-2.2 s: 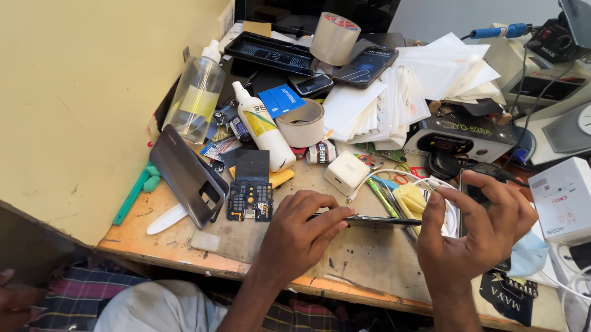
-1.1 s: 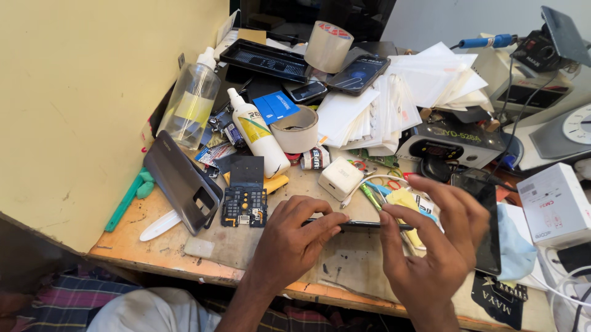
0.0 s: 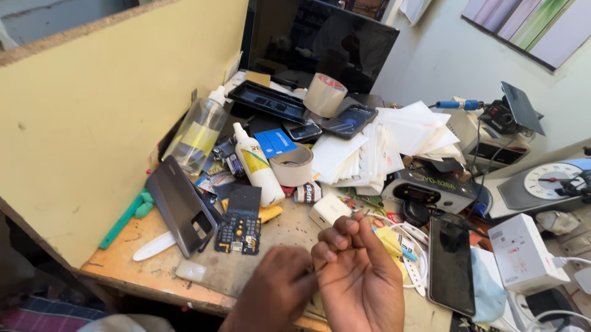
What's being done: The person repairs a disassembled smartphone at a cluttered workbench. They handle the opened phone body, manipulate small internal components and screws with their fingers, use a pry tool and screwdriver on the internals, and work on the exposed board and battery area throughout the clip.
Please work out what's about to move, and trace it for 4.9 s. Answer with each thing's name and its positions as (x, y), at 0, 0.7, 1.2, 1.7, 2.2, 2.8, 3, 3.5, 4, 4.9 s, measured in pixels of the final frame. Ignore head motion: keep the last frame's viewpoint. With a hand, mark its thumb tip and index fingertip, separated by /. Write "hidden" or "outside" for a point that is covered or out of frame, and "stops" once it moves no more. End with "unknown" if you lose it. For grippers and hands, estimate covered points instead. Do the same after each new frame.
tiny dark metallic phone component: (358, 214) (302, 236) (285, 263) (258, 291) (246, 312) (224, 298) (153, 265) (16, 267) (114, 269) (240, 271)
left hand: (312, 292)/(320, 276) (275, 252)/(285, 232) (255, 264)/(269, 257) (235, 292)/(251, 291) (217, 327)/(221, 320) (207, 304)/(207, 306) (135, 277)/(146, 283) outside/(23, 295) (4, 285)/(26, 283) (229, 277)/(227, 272)
right hand: (372, 225)/(361, 220) (324, 247)/(299, 244) (285, 280)/(290, 266) (262, 294)/(266, 285) (255, 328)/(256, 317) (238, 321)/(226, 314) (278, 301)/(278, 296) (416, 297)/(419, 297) (410, 300)/(413, 297) (412, 300)/(414, 299)

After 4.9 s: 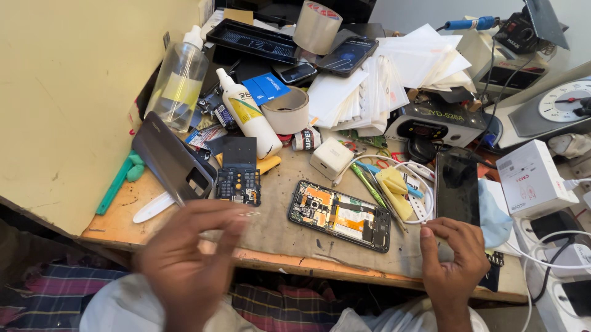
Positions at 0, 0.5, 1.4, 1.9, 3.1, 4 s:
tiny dark metallic phone component: (251, 214) hidden hidden (281, 203) hidden hidden
left hand: (240, 220)/(238, 216) (293, 209)/(290, 201) (275, 204)/(276, 200) (275, 206)/(276, 200) (279, 211)/(280, 202) (331, 267)/(326, 237)
right hand: (427, 229)/(429, 227) (410, 243)/(510, 197) (363, 233)/(399, 190) (313, 225)/(315, 213) (348, 242)/(358, 199) (346, 245)/(355, 206)

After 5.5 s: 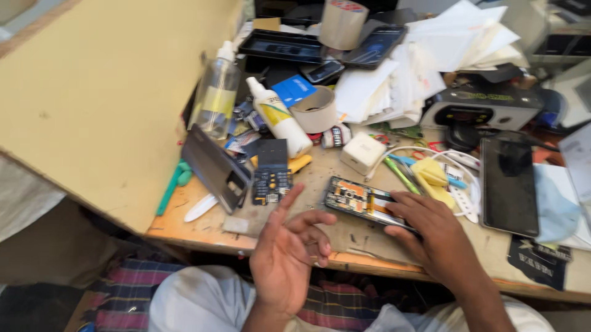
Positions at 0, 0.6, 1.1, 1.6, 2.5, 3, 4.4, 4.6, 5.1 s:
opened smartphone body with exposed board: (372, 205) (377, 206) (393, 214) (395, 214) (400, 221) (406, 219) (387, 221) (383, 221) (388, 224)
left hand: (282, 217)/(301, 188) (364, 215)/(364, 199) (378, 224)/(377, 207) (378, 223)/(376, 206) (385, 232)/(389, 213) (386, 225)/(392, 204) (367, 232)/(370, 203) (358, 233)/(351, 180) (355, 244)/(346, 219)
right hand: (389, 231)/(390, 205) (391, 223)/(394, 201) (403, 216)/(403, 204) (402, 214)/(400, 207) (411, 222)/(412, 217) (421, 227)/(418, 216) (389, 244)/(394, 222) (387, 245)/(390, 223) (401, 179)/(401, 173)

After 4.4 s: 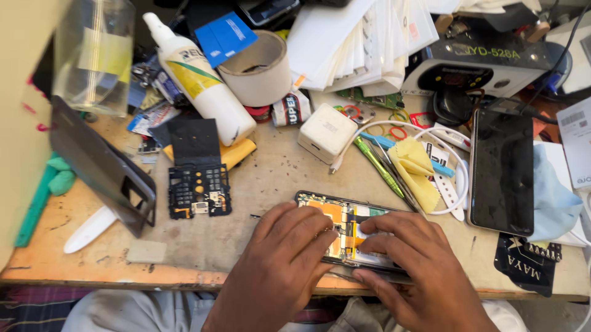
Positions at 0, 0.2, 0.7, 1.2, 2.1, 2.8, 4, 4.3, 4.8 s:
green precision screwdriver: (380, 168) (380, 168) (380, 168) (375, 169) (374, 162) (365, 155) (386, 215) (339, 218) (337, 218)
left hand: (331, 271)/(335, 231) (318, 278)/(307, 204) (313, 295)/(301, 257) (338, 331)/(329, 281) (341, 312)/(330, 265) (275, 274)/(265, 238) (278, 263)/(258, 182) (275, 263)/(258, 181) (272, 265)/(256, 181)
right hand: (360, 279)/(366, 250) (357, 282)/(361, 253) (376, 188)/(376, 176) (384, 204)/(381, 185) (388, 191)/(391, 177) (363, 182)/(373, 162) (363, 225)/(367, 171) (318, 231)/(316, 186) (312, 235)/(310, 189)

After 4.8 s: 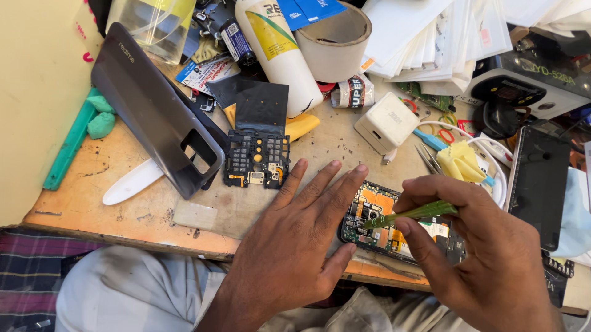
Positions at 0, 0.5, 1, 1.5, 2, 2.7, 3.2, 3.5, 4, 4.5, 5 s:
opened smartphone body with exposed board: (403, 225) (401, 225) (402, 226) (392, 222) (379, 220) (375, 225) (388, 229) (392, 230) (389, 231) (396, 231) (400, 235)
green precision screwdriver: (410, 214) (408, 214) (406, 215) (400, 228) (373, 235) (368, 261) (376, 250) (381, 245) (379, 246) (402, 240) (447, 241)
left hand: (352, 252)/(360, 167) (352, 252)/(358, 166) (349, 252)/(357, 169) (348, 253)/(356, 169) (347, 255)/(353, 173) (345, 265)/(348, 183) (345, 266)/(347, 183) (345, 265)/(346, 187) (347, 265)/(346, 186) (349, 264)/(352, 186) (350, 265)/(358, 229)
right hand: (406, 228)/(416, 183) (403, 227)/(414, 183) (401, 229)/(408, 184) (394, 241)/(412, 220) (380, 251)/(408, 240) (359, 288)/(360, 234) (376, 273)/(367, 220) (387, 266)/(375, 221) (390, 274)/(368, 217) (411, 252)/(393, 225) (446, 248)/(449, 232)

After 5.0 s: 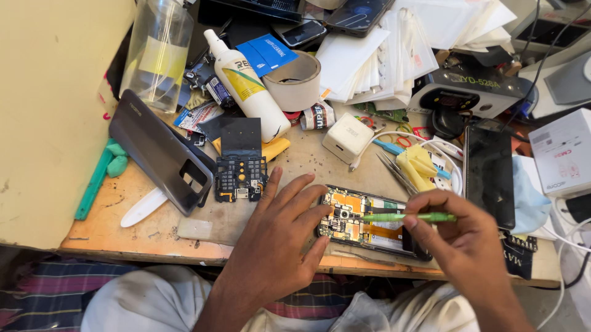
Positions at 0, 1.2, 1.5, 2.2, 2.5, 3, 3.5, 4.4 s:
green precision screwdriver: (406, 218) (409, 223) (409, 222) (407, 220) (411, 220) (402, 186) (390, 176) (390, 176)
left hand: (324, 243)/(326, 213) (330, 235)/(324, 227) (325, 208)/(319, 200) (308, 193)/(311, 175) (315, 194)/(321, 149) (317, 189)/(315, 134) (305, 187)/(298, 157) (329, 236)/(327, 223)
right hand: (408, 224)/(408, 211) (413, 225)/(416, 216) (416, 226)/(420, 213) (414, 223)/(419, 212) (417, 223)/(421, 212) (403, 193)/(408, 183) (386, 229)/(392, 200) (381, 244)/(390, 203)

